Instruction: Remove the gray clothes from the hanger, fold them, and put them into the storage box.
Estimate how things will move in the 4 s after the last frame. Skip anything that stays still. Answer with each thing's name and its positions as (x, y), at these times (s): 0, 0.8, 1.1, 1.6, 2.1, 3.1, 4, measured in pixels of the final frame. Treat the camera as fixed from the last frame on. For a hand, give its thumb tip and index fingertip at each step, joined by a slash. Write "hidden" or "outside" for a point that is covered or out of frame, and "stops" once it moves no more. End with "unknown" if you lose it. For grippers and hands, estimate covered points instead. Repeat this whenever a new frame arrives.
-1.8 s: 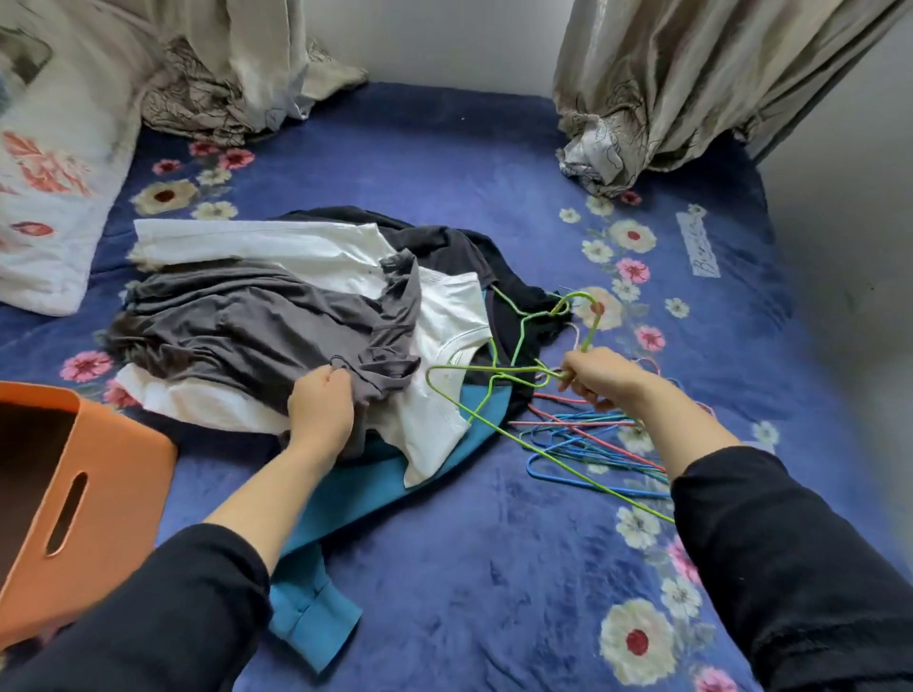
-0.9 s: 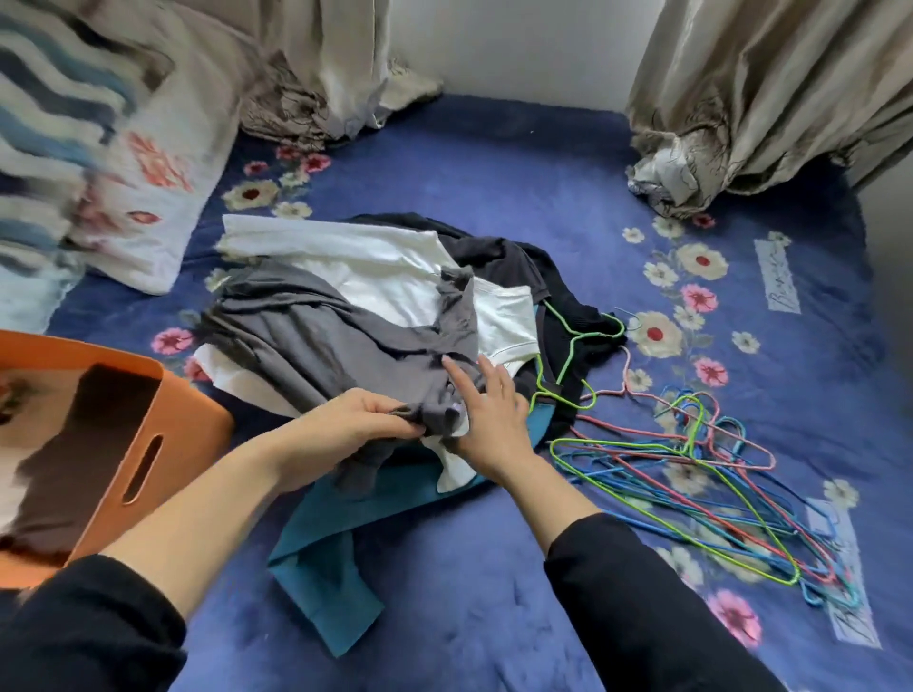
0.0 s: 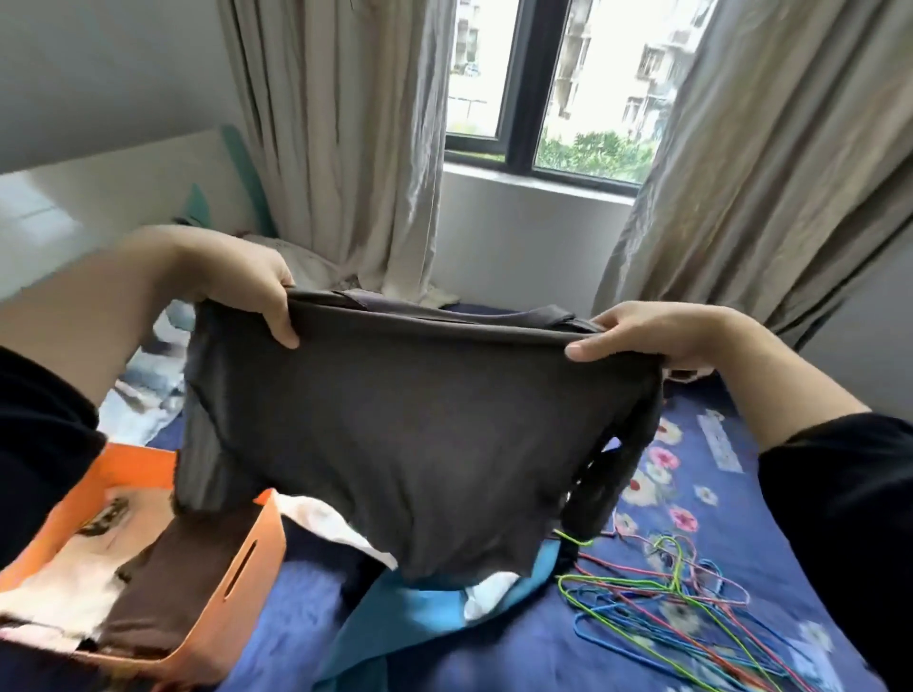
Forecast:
gray T-shirt: (421, 421) (483, 319) (494, 344) (442, 540) (440, 562) (446, 574) (441, 589)
left hand: (286, 349)/(284, 341) (302, 177)/(317, 162) (308, 258)/(317, 282) (333, 620)/(299, 636) outside outside outside/(405, 659)
right hand: (566, 363)/(572, 372) (708, 273)/(689, 264) (725, 350)/(700, 330) (628, 669)/(605, 659) outside outside outside/(522, 676)

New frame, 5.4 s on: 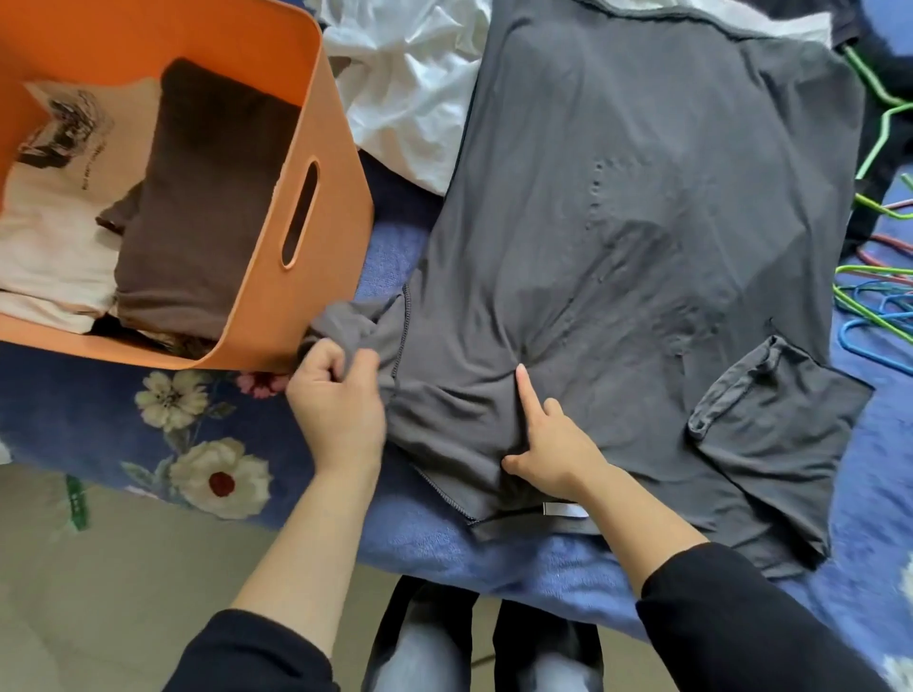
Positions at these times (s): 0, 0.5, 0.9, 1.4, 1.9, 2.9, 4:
gray T-shirt: (635, 278) (643, 284) (630, 281) (627, 292) (625, 336) (669, 210) (648, 453)
left hand: (367, 355)/(339, 381) (423, 461)/(452, 383) (381, 440)/(408, 429) (448, 437)/(450, 445) (425, 507)/(389, 512) (544, 100)/(528, 92) (442, 507)/(418, 496)
right hand: (503, 455)/(524, 359) (522, 435)/(531, 439) (595, 438)/(590, 435) (777, 523)/(745, 543) (811, 591)/(815, 591) (862, 216)/(857, 216) (852, 566)/(868, 581)

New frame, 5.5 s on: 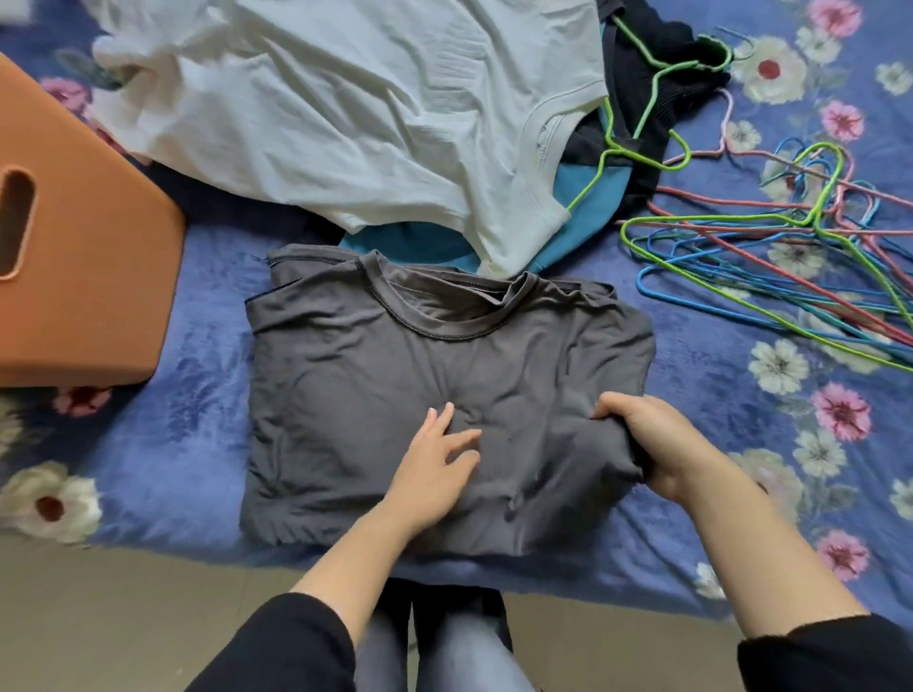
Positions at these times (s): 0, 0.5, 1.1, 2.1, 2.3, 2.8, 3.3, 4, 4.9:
gray T-shirt: (445, 407) (356, 402) (326, 415) (347, 396) (337, 414) (340, 303) (353, 297) (356, 325) (396, 347)
left hand: (472, 446)/(479, 417) (288, 435)/(304, 434) (283, 508)/(285, 484) (279, 499)/(282, 508) (251, 538)/(257, 546) (227, 256)/(232, 259) (268, 317)/(260, 326) (266, 382)/(237, 374) (171, 380)/(168, 387)
right hand: (588, 413)/(594, 406) (336, 454)/(345, 430) (333, 345)/(327, 291) (411, 471)/(419, 478) (424, 486)/(423, 483) (481, 333)/(471, 331) (446, 336)/(447, 350) (454, 389)/(463, 391) (501, 396)/(497, 397)

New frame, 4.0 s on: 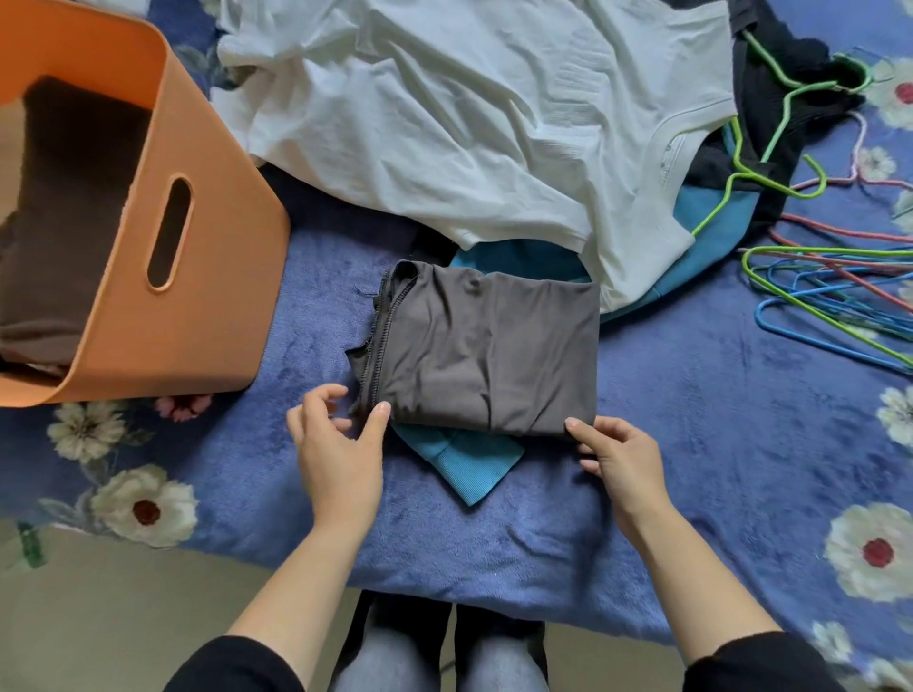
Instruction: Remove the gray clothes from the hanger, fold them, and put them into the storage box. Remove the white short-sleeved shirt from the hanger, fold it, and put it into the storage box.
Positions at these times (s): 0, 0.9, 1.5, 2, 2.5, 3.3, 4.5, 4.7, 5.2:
gray T-shirt: (482, 350) (509, 371) (504, 374) (502, 375) (341, 182) outside outside outside outside
left hand: (382, 401)/(354, 392) (284, 393)/(286, 401) (425, 333)/(400, 347) (398, 404)/(396, 420) (263, 441)/(332, 417) outside outside outside (556, 332)/(564, 311)
right hand: (568, 420)/(578, 423) (613, 429)/(613, 431) (578, 404)/(586, 406) (548, 387)/(546, 376) unknown

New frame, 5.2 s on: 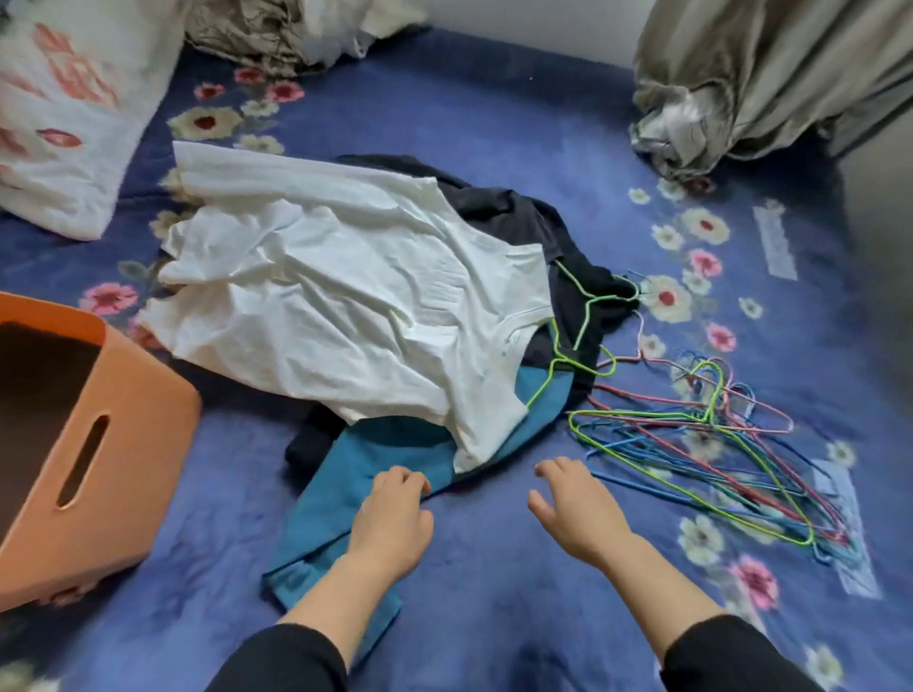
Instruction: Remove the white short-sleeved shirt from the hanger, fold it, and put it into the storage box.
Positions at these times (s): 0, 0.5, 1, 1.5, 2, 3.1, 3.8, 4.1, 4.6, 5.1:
white short-sleeved shirt: (357, 293) (394, 286) (415, 294) (369, 320) (378, 316) (481, 296) (714, 257) (616, 308) outside (536, 192)
green hanger: (545, 362) (552, 361) (566, 354) (594, 367) (694, 462) (733, 478) stops
left hand: (419, 499)/(429, 479) (487, 439)/(469, 443) (457, 410)/(447, 454) (372, 388)/(396, 375) (497, 422)/(476, 429) (448, 1)/(562, 97) unknown
right hand: (528, 482)/(536, 465) (529, 394)/(544, 390) (552, 374)/(549, 380) (625, 360)/(637, 352) (801, 451)/(866, 503) (616, 388)/(640, 435) unknown

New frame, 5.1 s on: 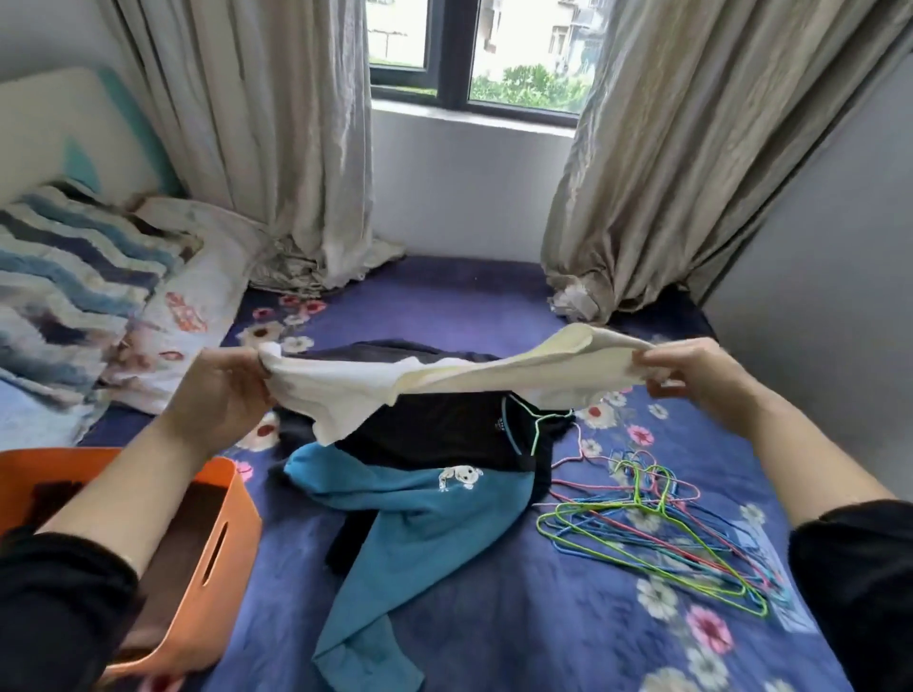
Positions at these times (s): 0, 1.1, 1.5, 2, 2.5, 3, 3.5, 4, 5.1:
white short-sleeved shirt: (449, 378) (438, 542) (439, 493) (435, 496) (441, 498) (452, 652) (451, 663) (459, 630) (464, 645)
left hand: (272, 375)/(276, 365) (303, 669)/(319, 650) (343, 447)/(356, 433) (343, 555)/(295, 577) (333, 509)/(321, 509) outside (371, 554)/(369, 545) (395, 524)/(392, 534) (313, 584)/(322, 583)
right hand: (635, 361)/(632, 371) (575, 644)/(584, 665) (540, 443)/(537, 454) (541, 564)/(569, 555) (572, 557)/(570, 549) outside (528, 575)/(528, 565) (553, 546)/(557, 551) (551, 551)/(552, 561)

